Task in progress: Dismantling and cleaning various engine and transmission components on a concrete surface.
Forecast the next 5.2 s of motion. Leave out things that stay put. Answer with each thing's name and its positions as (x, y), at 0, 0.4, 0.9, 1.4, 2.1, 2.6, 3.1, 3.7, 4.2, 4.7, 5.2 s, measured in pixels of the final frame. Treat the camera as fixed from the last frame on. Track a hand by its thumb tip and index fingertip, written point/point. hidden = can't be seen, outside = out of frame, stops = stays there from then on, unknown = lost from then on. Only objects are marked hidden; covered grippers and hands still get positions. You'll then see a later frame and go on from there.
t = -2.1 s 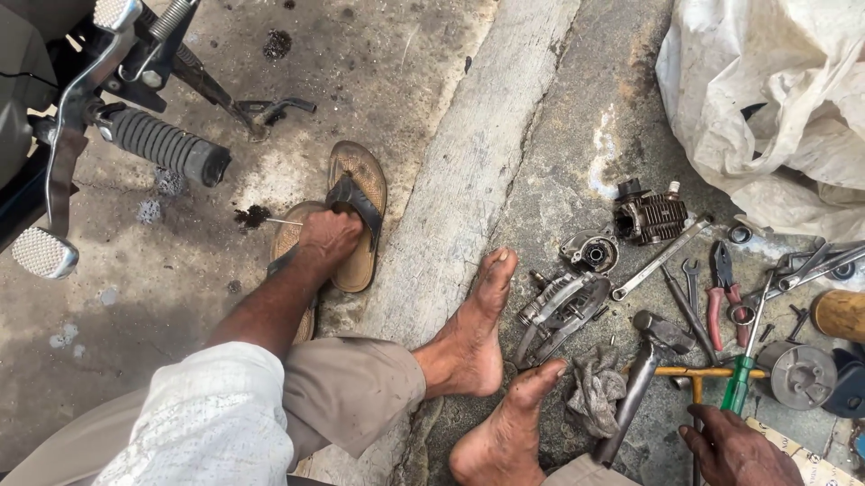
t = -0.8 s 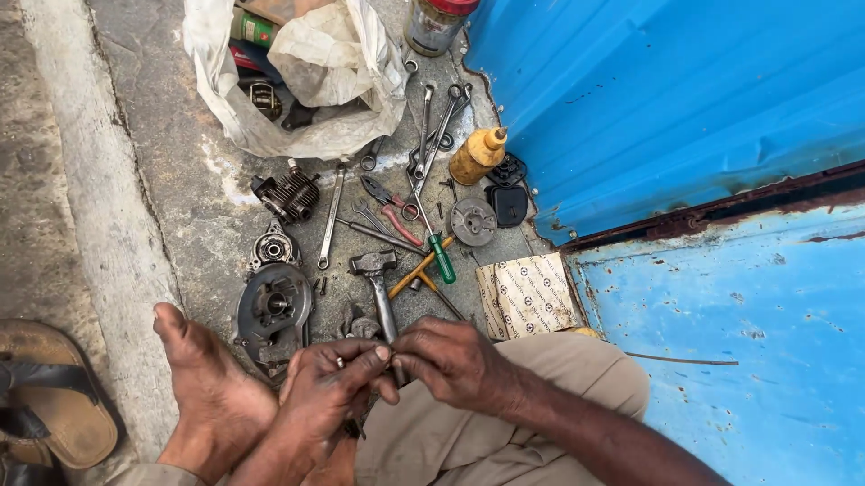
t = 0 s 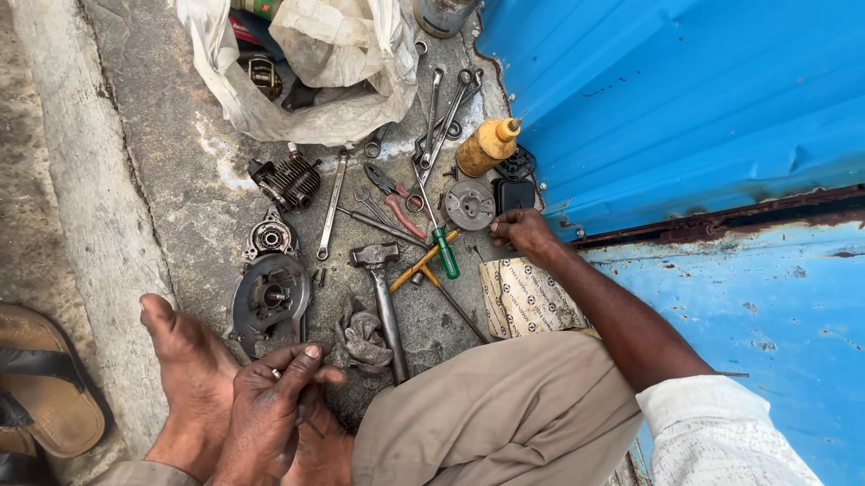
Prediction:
silver aluminium crankcase half: (270, 304) (270, 304) (270, 304) (270, 304) (270, 304) (270, 304) (270, 304) (260, 320) (306, 438) (221, 344) (267, 328)
thin metal rod: (284, 381) (276, 378) (274, 377) (273, 379) (273, 377) (277, 375) hidden hidden hidden outside (200, 467)
left hand: (313, 353)/(327, 352) (302, 349)/(317, 347) (302, 347)/(315, 347) (299, 347)/(313, 348) (299, 346)/(314, 347) (304, 346)/(317, 347) (201, 350)/(220, 343) (209, 343)/(207, 337) outside (120, 478)/(177, 410) (228, 359)/(211, 359)
right hand: (493, 227)/(492, 226) (491, 203)/(491, 202) (492, 197)/(492, 199) (498, 223)/(493, 209) (489, 201)/(487, 207) (488, 213)/(495, 195) (471, 213)/(472, 195) (345, 329)/(349, 297) (385, 441)/(318, 400) (174, 386)/(204, 300) (267, 358)/(244, 299)

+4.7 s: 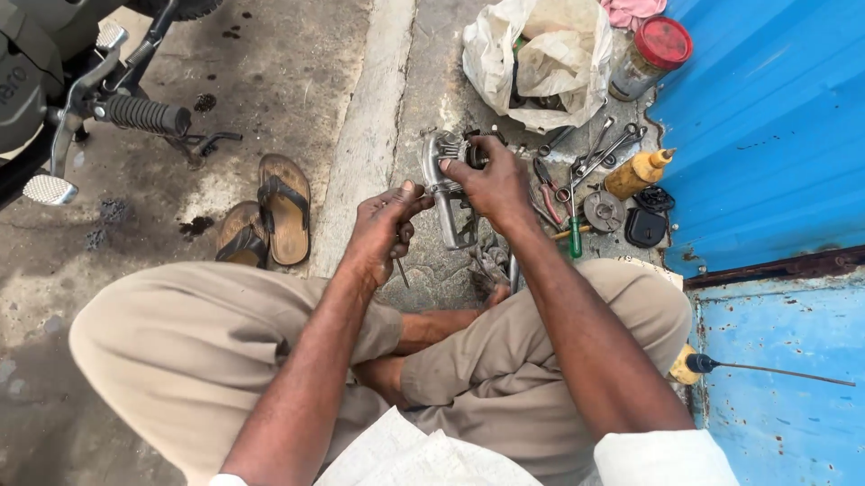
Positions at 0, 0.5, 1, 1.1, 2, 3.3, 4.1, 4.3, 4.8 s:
silver aluminium crankcase half: (447, 184) (431, 237) (430, 241) (431, 238) (429, 237) (408, 255) (404, 252) (414, 257) (409, 241)
crankshaft with connecting rod and piston: hidden hidden (432, 238) (432, 233) (438, 231) (447, 237) (450, 235) (457, 235) (442, 235)
thin metal rod: (399, 263) (383, 263) (372, 263) hidden hidden hidden (440, 301) (444, 308) hidden
left hand: (412, 184)/(423, 192) (407, 234)/(392, 235) (412, 248)/(409, 240) (410, 242)/(409, 236) (404, 229)/(401, 218) (410, 221)/(444, 216) (404, 225)/(437, 239) (419, 226)/(459, 240) (410, 218)/(463, 226)
right hand: (444, 165)/(470, 141) (428, 246)/(441, 198) (425, 260)/(448, 226) (424, 255)/(448, 222) (427, 247)/(455, 228) (426, 259)/(444, 234) (460, 246)/(465, 213) (472, 241)/(480, 208) (427, 265)/(444, 245)

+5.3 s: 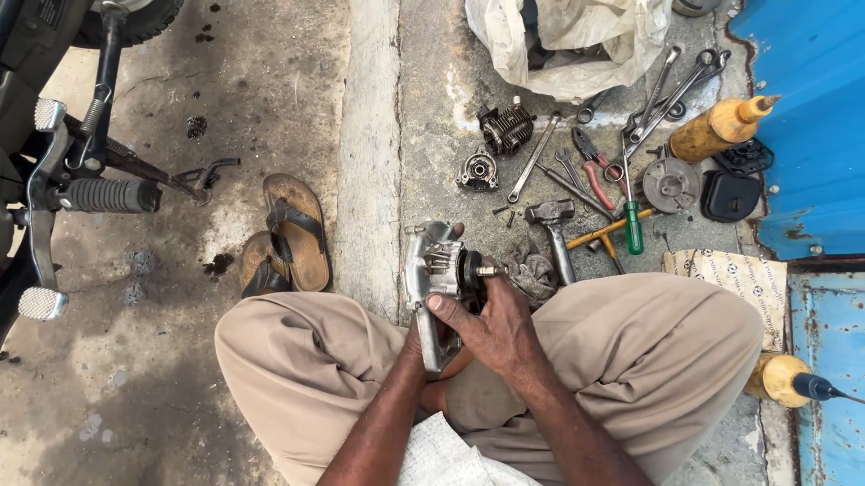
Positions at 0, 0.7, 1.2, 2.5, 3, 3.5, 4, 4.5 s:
silver aluminium crankcase half: (437, 286) (451, 244) (398, 241) (427, 221) (408, 264) (433, 271) (433, 279) (456, 253)
crankshaft with connecting rod and piston: (474, 273) (483, 223) (411, 246) (433, 258) hidden hidden hidden hidden
steel hammer: (557, 239) (557, 239) (557, 239) (557, 239) (557, 239) (553, 229) (477, 263) (494, 250)
thin metal rod: hidden (339, 288) (344, 299) hidden (391, 363) hidden hidden hidden
left hand: (438, 270)/(452, 236) (282, 265)/(317, 245) (309, 255)/(321, 246) (375, 274)/(397, 280) (355, 298)/(378, 279) (380, 268)/(366, 260) (394, 270)/(382, 242) (423, 243)/(415, 216)
right hand: (433, 302)/(451, 281) (462, 234)/(467, 239) (412, 270)/(399, 224) (434, 267)/(428, 229) (489, 314)/(481, 298) (553, 253)/(563, 246) (471, 252)/(464, 228) (491, 242)/(476, 212)

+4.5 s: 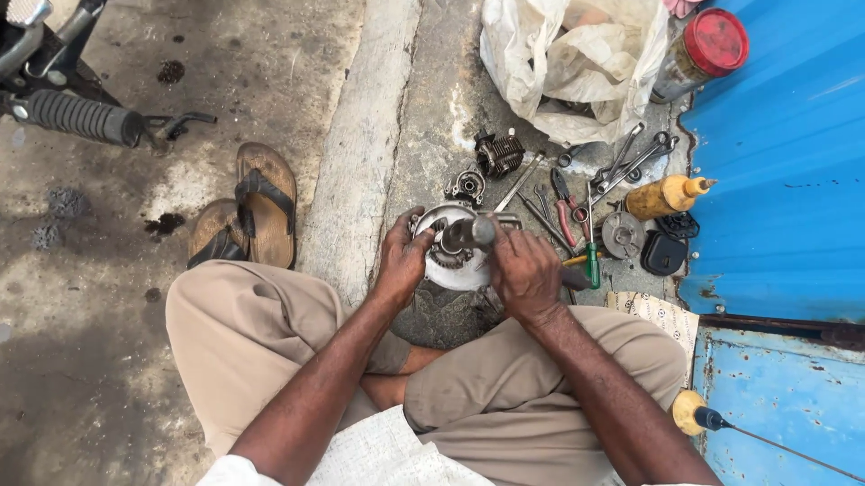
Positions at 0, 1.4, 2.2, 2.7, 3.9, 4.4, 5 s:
silver aluminium crankcase half: (454, 251) (454, 122) (444, 186) (476, 264) (426, 285) (441, 276) (416, 250)
crankshaft with connecting rod and piston: hidden (471, 261) (484, 250) hidden (500, 253) stops
steel hammer: (503, 248) (567, 258) stops
thin metal rod: hidden hidden (456, 295) (419, 323) (393, 285) (410, 274) hidden
left hand: (428, 235)/(422, 211) (431, 121)/(406, 127) (434, 217)/(460, 200) (421, 282)/(457, 296) (396, 290)/(420, 286) (410, 282)/(429, 278) (388, 248)/(408, 242)
right hand: (497, 244)/(492, 213) (473, 280)/(466, 272) (486, 245)/(506, 227) (543, 264)/(528, 258) (458, 353)/(448, 309) (463, 344)/(458, 303) (472, 314)/(479, 290)

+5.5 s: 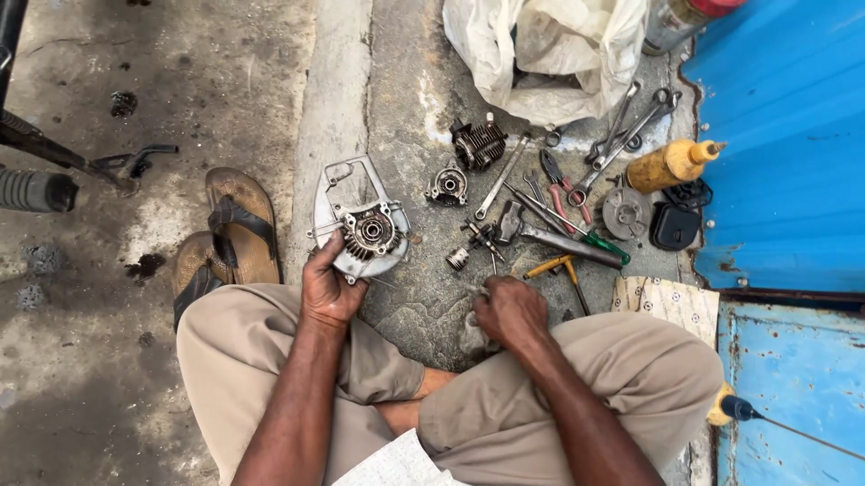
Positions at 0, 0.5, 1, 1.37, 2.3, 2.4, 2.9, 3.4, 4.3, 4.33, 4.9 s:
silver aluminium crankcase half: (359, 221) (371, 259) (376, 237) (370, 240) (371, 235) (356, 246) (389, 239) (393, 240) (401, 239) stops
dirty grey rag: (478, 331) (394, 288) (404, 305) (440, 244) (434, 259) (471, 266) (456, 334) stops
green-handled screwdriver: (582, 234) (582, 234) (582, 234) (582, 234) (582, 234) (582, 234) (582, 234) (578, 234) (451, 311) (440, 308) (420, 290)
thin metal rod: hidden (348, 262) (350, 257) (351, 253) (357, 245) (334, 248) (358, 235) (364, 235) (373, 234) (374, 234) hidden
left hand: (333, 231)/(348, 216) (362, 271)/(373, 267) (377, 266)/(381, 265) (367, 263)/(372, 256) (365, 260)/(367, 262) (350, 253)/(353, 252) (372, 234)/(375, 234) (378, 237)/(371, 240) (376, 238)/(355, 228) (378, 240)/(356, 228) (399, 280)/(388, 228)
right hand: (482, 299)/(488, 295) (402, 317)/(393, 264) (404, 289)/(417, 263) (489, 217)/(473, 214) (434, 298)/(432, 275) (460, 288)/(462, 266) (500, 285)/(504, 277) (584, 240)/(583, 232) (448, 321)/(452, 290) (440, 321)/(442, 289) (430, 320)/(425, 291)

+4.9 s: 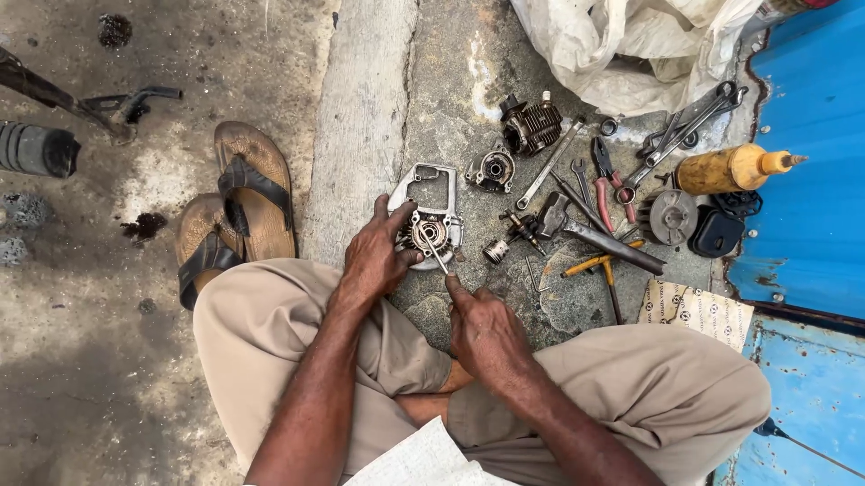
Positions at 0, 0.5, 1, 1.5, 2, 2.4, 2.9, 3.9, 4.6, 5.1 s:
silver aluminium crankcase half: (426, 219) (431, 222) (429, 226) (430, 225) (425, 225) (429, 225) (432, 229) (433, 233) (434, 239) (433, 232)
green-handled screwdriver: (453, 282) (460, 282) (462, 282) (488, 277) (459, 221) (461, 232) (451, 208) (443, 187) (469, 249) (480, 254)
left hand: (421, 263)/(412, 203) (435, 261)/(415, 216) (438, 267)/(418, 219) (440, 271)/(422, 222) (438, 271)/(421, 220) (438, 269)/(423, 221) (440, 272)/(423, 226) (440, 279)/(426, 229) (439, 281)/(426, 236) (437, 274)/(424, 228)
right hand: (458, 312)/(453, 279) (465, 316)/(459, 283) (468, 314)/(465, 285) (522, 304)/(487, 268) (451, 198)/(449, 218) (439, 219)/(434, 229) (438, 206)/(439, 210) (427, 177)/(428, 181) (470, 216)/(465, 210) (480, 226)/(480, 227)

